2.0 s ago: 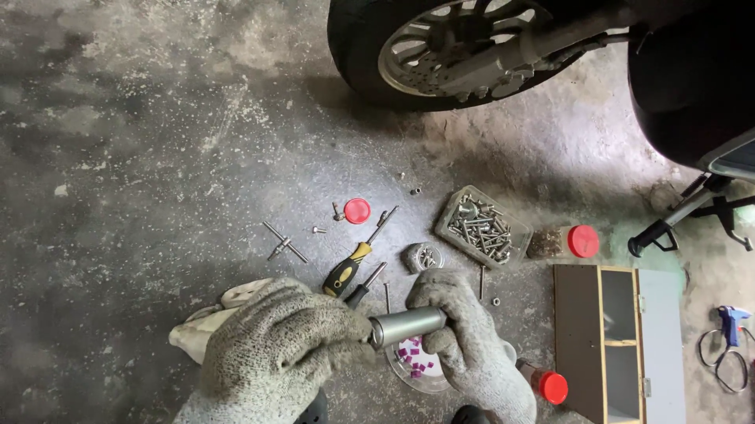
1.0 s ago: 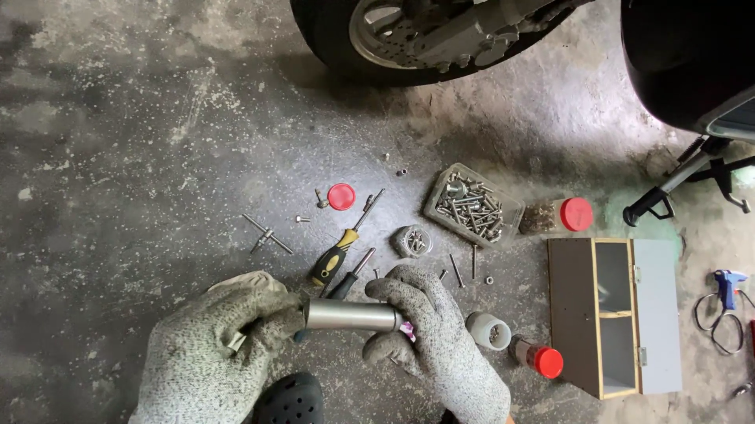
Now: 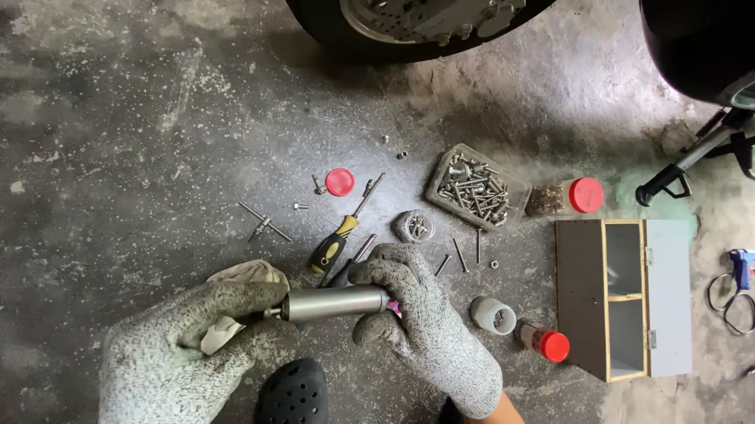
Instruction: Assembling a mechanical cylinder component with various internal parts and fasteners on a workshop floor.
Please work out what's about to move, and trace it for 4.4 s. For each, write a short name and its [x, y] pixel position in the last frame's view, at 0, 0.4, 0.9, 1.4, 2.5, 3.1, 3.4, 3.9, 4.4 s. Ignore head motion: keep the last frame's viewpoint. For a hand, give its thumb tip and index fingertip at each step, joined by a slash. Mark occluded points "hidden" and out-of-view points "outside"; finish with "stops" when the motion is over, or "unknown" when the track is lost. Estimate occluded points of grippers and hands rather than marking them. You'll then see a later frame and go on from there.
silver metal cylinder assembly: [336, 303] [334, 306] [313, 313] hidden [306, 291] [306, 295] [309, 299] [293, 305] [271, 313]
left hand: [264, 331]/[266, 288] [279, 341]/[272, 290] [275, 358]/[259, 300] [255, 343]/[294, 283] [238, 330]/[250, 283] [247, 333]/[259, 292] [252, 335]/[250, 286] [224, 333]/[268, 303] [195, 321]/[246, 280]
right hand: [374, 320]/[370, 265] [356, 328]/[364, 276] [322, 327]/[315, 287] [321, 311]/[297, 265] [317, 308]/[308, 261] [320, 310]/[307, 265] [323, 312]/[327, 277] [314, 323]/[318, 258] [317, 304]/[307, 271]

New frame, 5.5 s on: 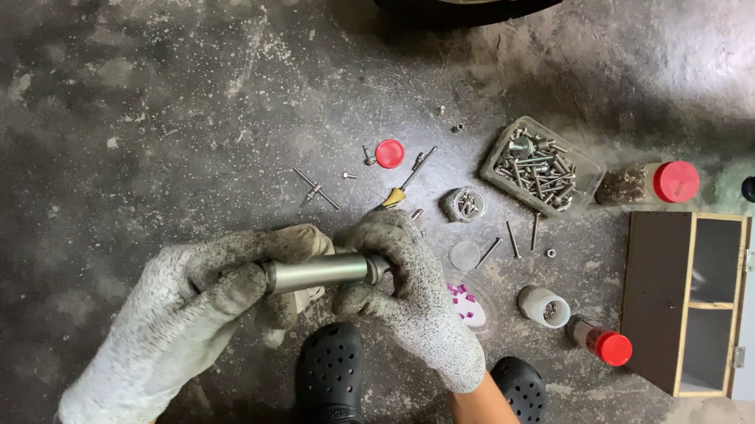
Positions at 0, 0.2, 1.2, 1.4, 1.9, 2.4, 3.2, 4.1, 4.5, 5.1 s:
silver metal cylinder assembly: [323, 272] [331, 272] [331, 261] [329, 267] [325, 260] [322, 270] [311, 274] [315, 278] [314, 284] [326, 292]
left hand: [253, 279]/[304, 247] [268, 289]/[303, 251] [257, 278]/[255, 254] [262, 275]/[254, 256] [257, 284]/[251, 256] [261, 286]/[251, 256] [240, 296]/[232, 265] [236, 296]/[231, 267] [240, 303]/[236, 280] [257, 323]/[254, 289]
right hand: [340, 305]/[353, 238] [355, 298]/[359, 244] [340, 287]/[357, 236] [344, 287]/[360, 238] [342, 290]/[349, 237] [338, 300]/[350, 243] [335, 300]/[337, 242] [349, 296]/[353, 236] [349, 304]/[350, 245] [358, 309]/[349, 259]

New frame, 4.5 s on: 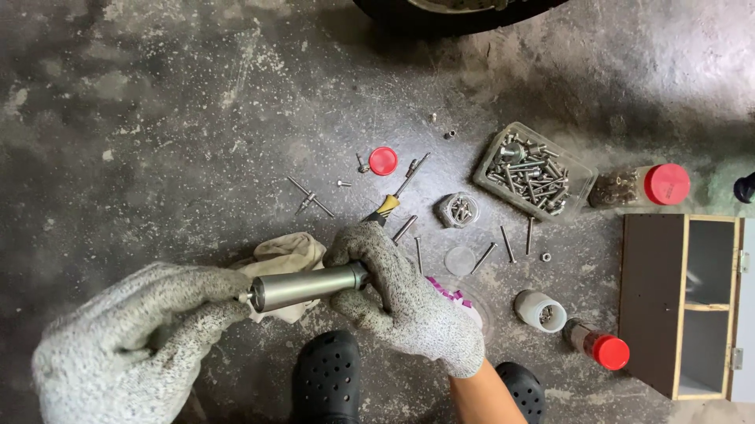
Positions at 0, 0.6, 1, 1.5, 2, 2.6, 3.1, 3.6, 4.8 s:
silver metal cylinder assembly: [307, 286] [319, 294] [335, 289] [423, 252] [498, 264] [442, 279] [437, 284] [429, 290] [356, 264]
metal T-handle wrench: [309, 198] [309, 198] [309, 198] [319, 199] [326, 200] [357, 276] [347, 272] [332, 264] [301, 236]
left hand: [233, 306]/[229, 284] [249, 326]/[246, 292] [272, 321]/[282, 260] [312, 225]/[333, 209] [315, 207]/[319, 197] [359, 297]/[364, 272] [356, 293]/[358, 274] [329, 287]/[350, 267] [345, 371]/[394, 337]
right hand: [343, 306]/[343, 248] [351, 311]/[342, 262] [353, 307]/[346, 268] [439, 272]/[431, 235] [502, 286]/[487, 255] [462, 297]/[466, 258] [447, 301]/[461, 255] [435, 305]/[458, 273] [352, 254]/[313, 186]

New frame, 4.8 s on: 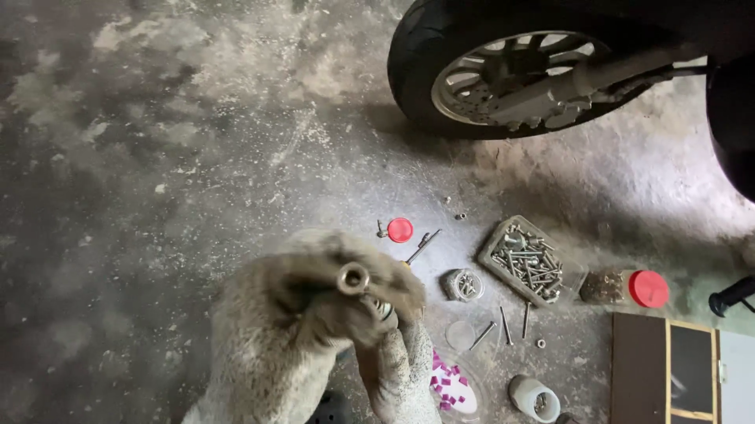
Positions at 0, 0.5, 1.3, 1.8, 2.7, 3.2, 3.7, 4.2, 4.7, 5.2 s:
silver metal cylinder assembly: [382, 312] [380, 317] [380, 300] [381, 298] [376, 297] [378, 295] [377, 296] [372, 294] [375, 305] [376, 306]
metal T-handle wrench: [353, 280] [350, 292] [365, 257] [377, 257] [376, 239] [379, 235] [370, 253] [356, 257] [366, 262] [358, 265]
left hand: [377, 377]/[410, 365] [362, 327]/[368, 292] [354, 301]/[386, 264] [342, 287]/[402, 269] [351, 271]/[354, 244] [336, 282]/[355, 259] [346, 281]/[410, 278] [324, 285]/[391, 260] [344, 255]/[377, 270] [354, 261]/[393, 255]
right hand: [384, 300]/[356, 252] [379, 316]/[388, 259] [384, 327]/[363, 274] [387, 316]/[372, 256] [389, 322]/[367, 259] [391, 306]/[369, 266] [387, 313]/[358, 270] [384, 303]/[373, 266] [390, 314]/[369, 278] [386, 305]/[379, 262]

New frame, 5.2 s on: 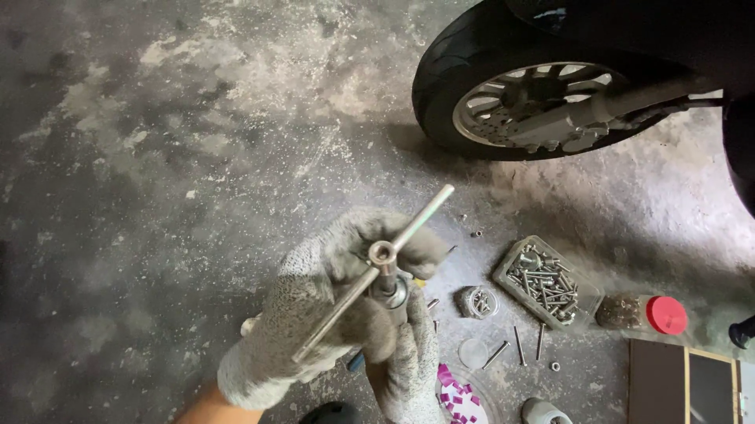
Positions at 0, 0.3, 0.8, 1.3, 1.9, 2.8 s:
silver metal cylinder assembly: [394, 300] [393, 308] [386, 307] [387, 324] [376, 331] [349, 348]
metal T-handle wrench: [382, 256] [372, 255] [366, 256] [388, 299] [367, 260] [299, 275]
left hand: [381, 248]/[416, 247] [379, 291]/[408, 291] [323, 281]/[389, 272] [386, 307]/[398, 266] [366, 246]/[391, 259] [232, 201]/[264, 248]
right hand: [405, 298]/[398, 260] [399, 309]/[409, 261] [400, 288]/[398, 265] [410, 307]/[384, 297] [420, 293]/[383, 297] [381, 372]/[350, 335]

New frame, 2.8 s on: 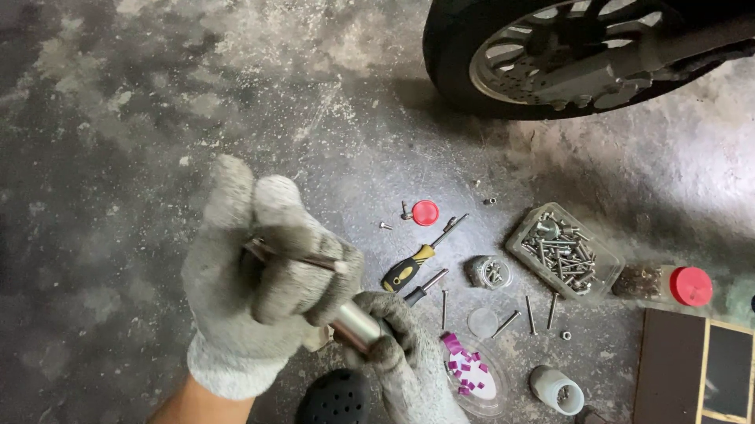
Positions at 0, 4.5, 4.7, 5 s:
metal T-handle wrench: [295, 257] [242, 320] [248, 324] [249, 320]
left hand: [213, 170]/[250, 228] [281, 290]/[291, 275] [280, 316]/[282, 299] [285, 309]/[295, 283]

